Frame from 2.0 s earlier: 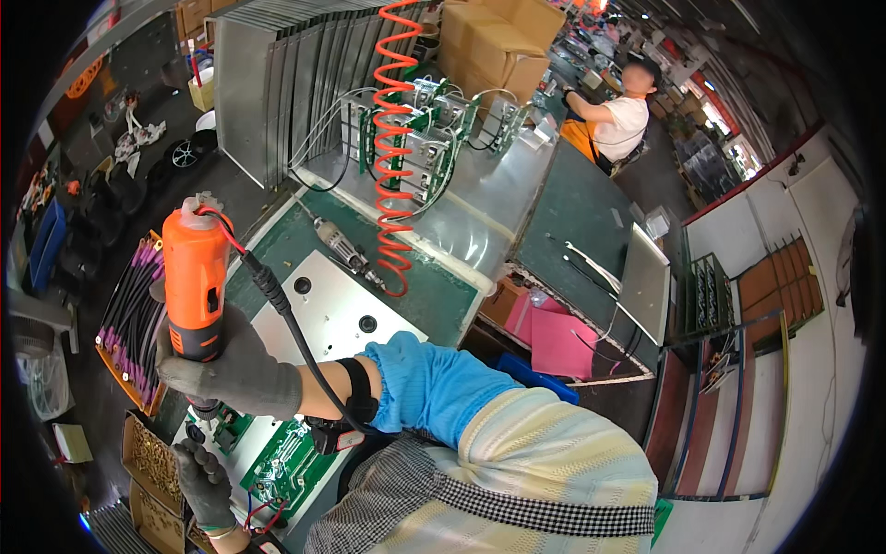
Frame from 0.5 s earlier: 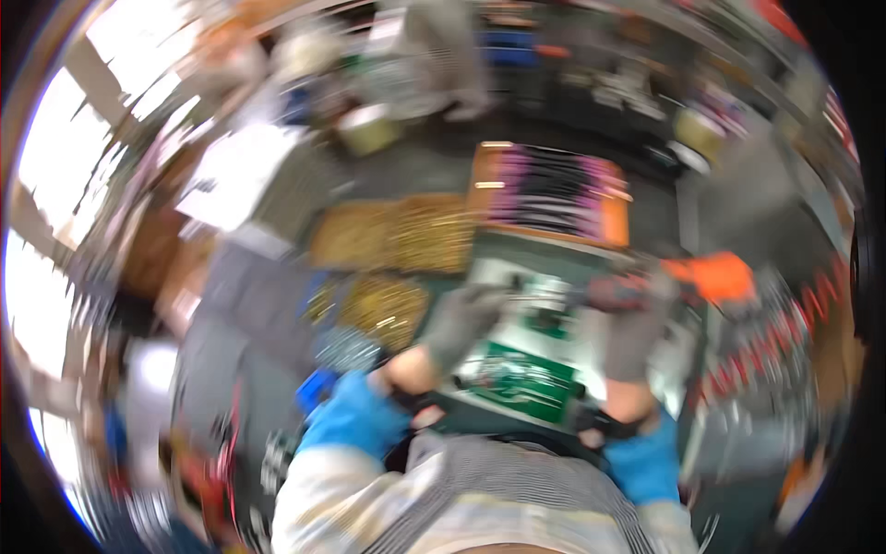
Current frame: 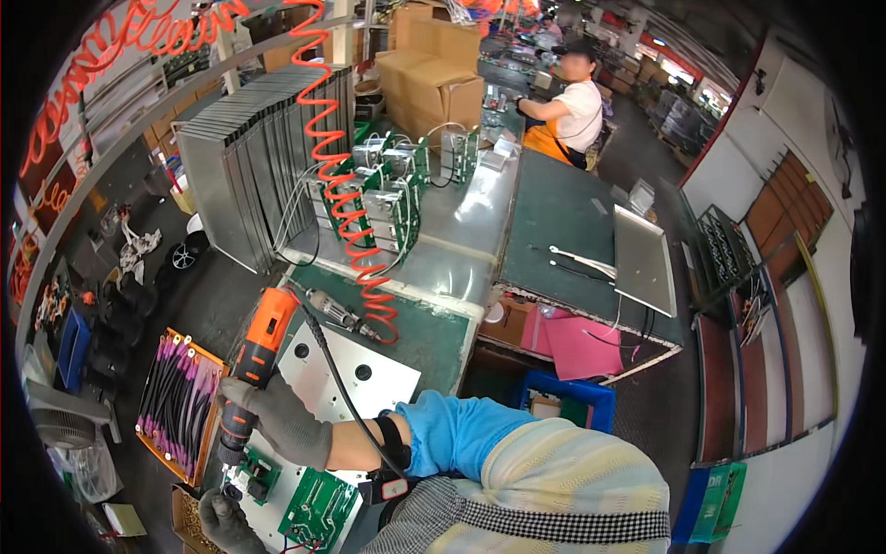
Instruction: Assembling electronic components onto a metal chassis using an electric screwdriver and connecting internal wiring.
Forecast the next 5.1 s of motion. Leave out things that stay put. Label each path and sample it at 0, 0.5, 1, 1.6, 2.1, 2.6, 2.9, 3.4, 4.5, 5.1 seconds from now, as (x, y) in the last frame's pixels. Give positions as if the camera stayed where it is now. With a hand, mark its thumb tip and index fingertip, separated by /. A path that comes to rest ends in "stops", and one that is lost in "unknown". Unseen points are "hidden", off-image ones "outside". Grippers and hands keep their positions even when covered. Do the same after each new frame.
orange and black electric screwdriver: (257, 357) (231, 386) (202, 410) (211, 450) (196, 470) (166, 503) (148, 473) (203, 426) (180, 391) (135, 454)
left hand: (213, 496)/(222, 494) (227, 517)/(235, 514) (246, 533)/(251, 530) (277, 504)/(264, 501) (271, 504)/(266, 500) (250, 525)/(240, 514) (227, 524)/(233, 512) (229, 529)/(246, 524) (255, 512)/(247, 495) (244, 513)/(252, 500)
right hand: (224, 383)/(230, 370) (207, 420)/(212, 408) (202, 468)/(213, 476) (211, 491)/(176, 424) (219, 515)/(172, 471) (211, 534)/(165, 495) (195, 540)/(169, 508) (193, 479)/(189, 472) (172, 429)/(161, 381) (161, 493)/(157, 479)

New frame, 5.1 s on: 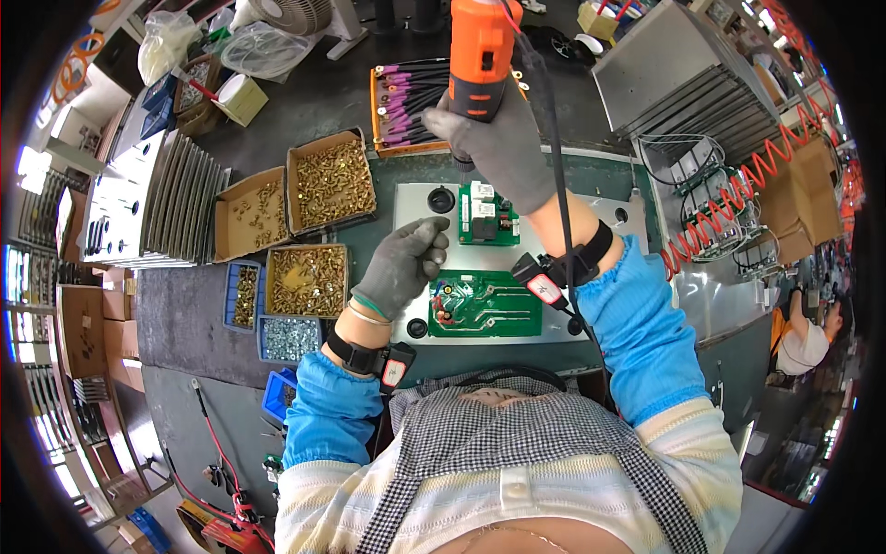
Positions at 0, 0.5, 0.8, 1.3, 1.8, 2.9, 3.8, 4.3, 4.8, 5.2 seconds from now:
orange and black electric screwdriver: (479, 69) (486, 64) (564, 60) (644, 158) (644, 164) (692, 215) (658, 219) (667, 233) (677, 227) (623, 180)
left hand: (429, 224)/(445, 226) (436, 232)/(448, 224) (435, 232)/(442, 224) (436, 209)/(448, 216) (435, 221)/(442, 222) (396, 218)/(409, 210) (411, 236)/(417, 224) (429, 252)/(427, 236) (430, 237)/(438, 235) (434, 268)/(438, 255)
right hand: (436, 117)/(455, 107) (448, 114)/(464, 86) (488, 108)/(497, 94) (590, 151)/(622, 100) (572, 158)/(556, 161) (655, 206)/(682, 169) (615, 216)/(629, 196) (621, 237)/(619, 231) (641, 216)/(662, 186) (555, 221)/(560, 204)

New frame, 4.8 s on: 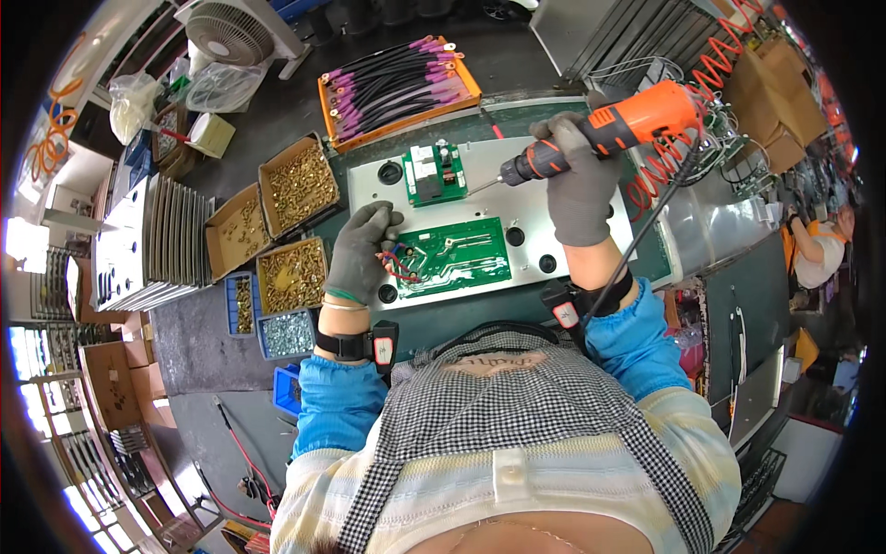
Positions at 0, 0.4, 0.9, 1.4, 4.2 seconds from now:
orange and black electric screwdriver: (612, 130) (537, 100) (418, 61) (439, 52) (652, 142)
left hand: (384, 208)/(393, 205) (393, 235)/(396, 223) (377, 212)/(382, 206) (374, 213)/(381, 207) (334, 377)/(320, 366)
right hand: (564, 128)/(586, 97) (474, 154)/(479, 140) (414, 121)/(438, 58) (425, 117)/(436, 53) (613, 161)/(611, 137)

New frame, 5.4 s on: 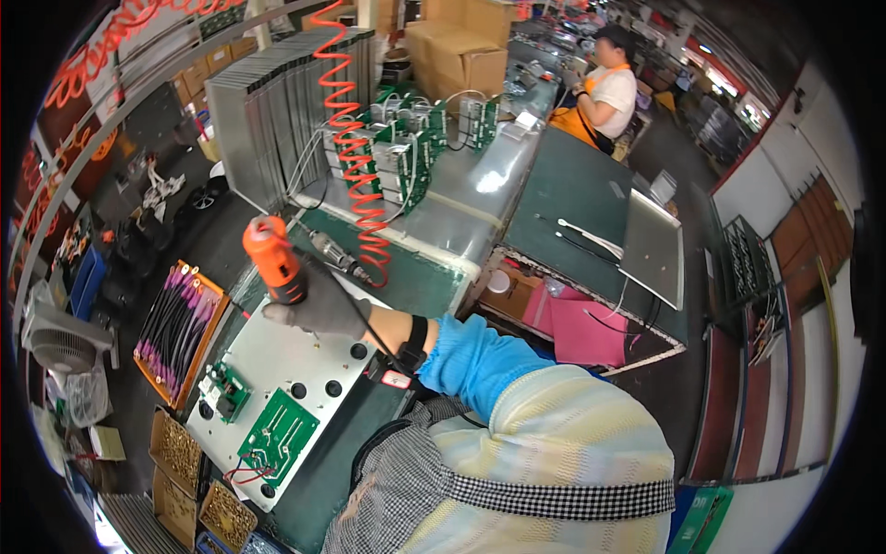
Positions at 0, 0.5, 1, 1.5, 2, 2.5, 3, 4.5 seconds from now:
orange and black electric screwdriver: (278, 266) (265, 278) (308, 238) (364, 255) (430, 252) (425, 255) (414, 239) (349, 269)
left hand: (267, 530)/(255, 526) (261, 540)/(244, 537) outside (228, 510)/(213, 496) (176, 431)/(174, 403) (266, 392)/(276, 382) (267, 371)/(281, 367) (260, 398)/(270, 395)
right hand: (271, 308)/(279, 287) (266, 325)/(262, 291) (286, 259)/(280, 254) (330, 285)/(317, 272) (388, 283)/(386, 220) (378, 290)/(376, 236) (368, 273)/(368, 215) (314, 286)/(318, 252)

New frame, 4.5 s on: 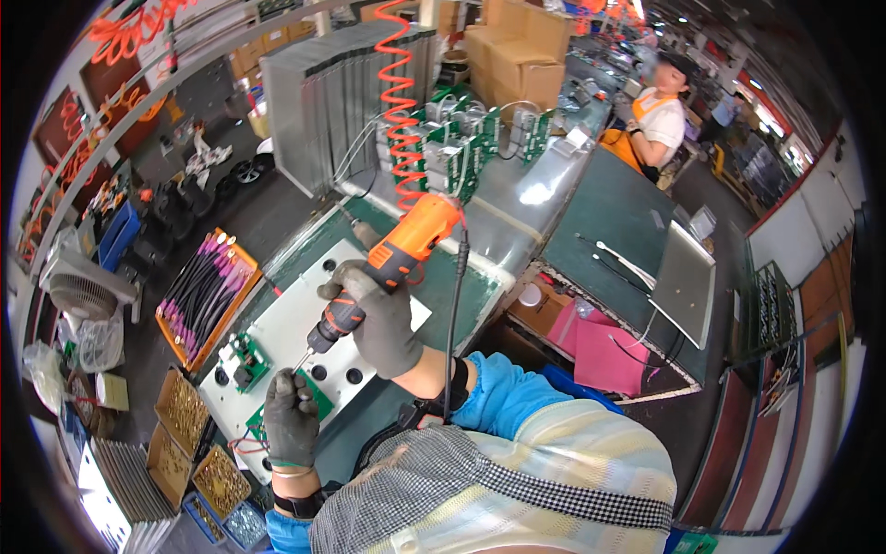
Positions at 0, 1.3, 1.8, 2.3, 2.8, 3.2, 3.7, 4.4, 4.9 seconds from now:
orange and black electric screwdriver: (390, 263) (311, 280) (295, 281) (306, 284) (259, 300) (253, 303) (301, 274) (354, 259) (386, 273)
left hand: (279, 374)/(290, 372) (250, 426)/(260, 424) (238, 432)/(260, 439) (244, 429)/(262, 435) (251, 429)/(266, 436) (259, 467)/(250, 452) (295, 444)/(300, 431) (315, 381)/(317, 378) (334, 390)/(324, 392)
right hand: (354, 275)/(362, 241) (282, 312)/(284, 279) (268, 321)/(270, 268) (277, 318)/(277, 273) (253, 351)/(238, 318) (251, 360)/(235, 329) (273, 323)/(264, 265) (307, 309)/(304, 268) (337, 315)/(341, 254)

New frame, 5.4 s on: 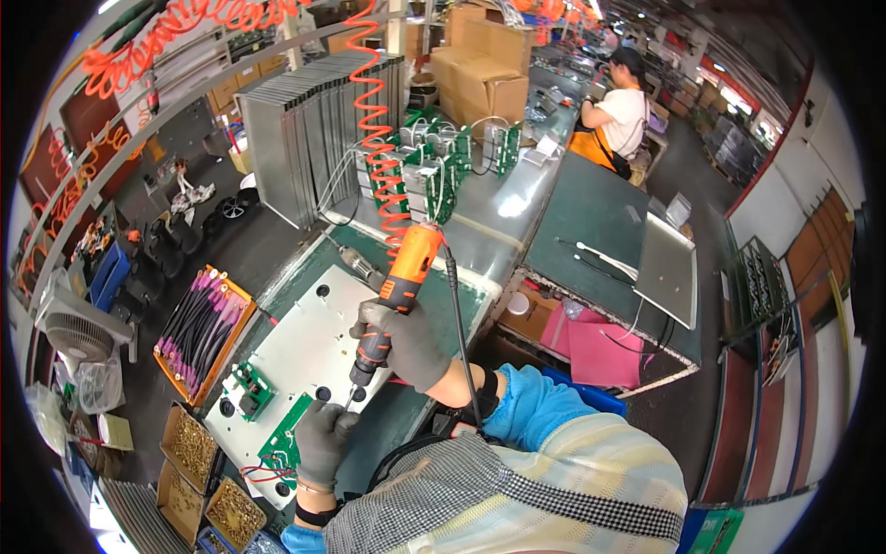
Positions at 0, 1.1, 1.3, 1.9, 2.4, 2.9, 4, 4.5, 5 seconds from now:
orange and black electric screwdriver: (400, 292) (335, 319) (329, 336) (283, 367) (324, 315) (320, 317) (240, 375) (240, 437) (228, 459)
left hand: (357, 416)/(342, 416) (334, 479)/(335, 471) (326, 501)/(323, 485) (319, 488)/(327, 480) (330, 443)/(334, 435) (328, 446)/(334, 439) (280, 521)/(272, 512) (286, 506)/(288, 497) (291, 508)/(294, 501)
right hand: (366, 311)/(372, 284) (317, 354)/(299, 304) (312, 380)/(291, 327) (303, 434)/(272, 405) (310, 389)/(279, 331) (297, 369)/(287, 319) (238, 442)/(238, 433) (238, 462)/(202, 409) (242, 490)/(203, 456)

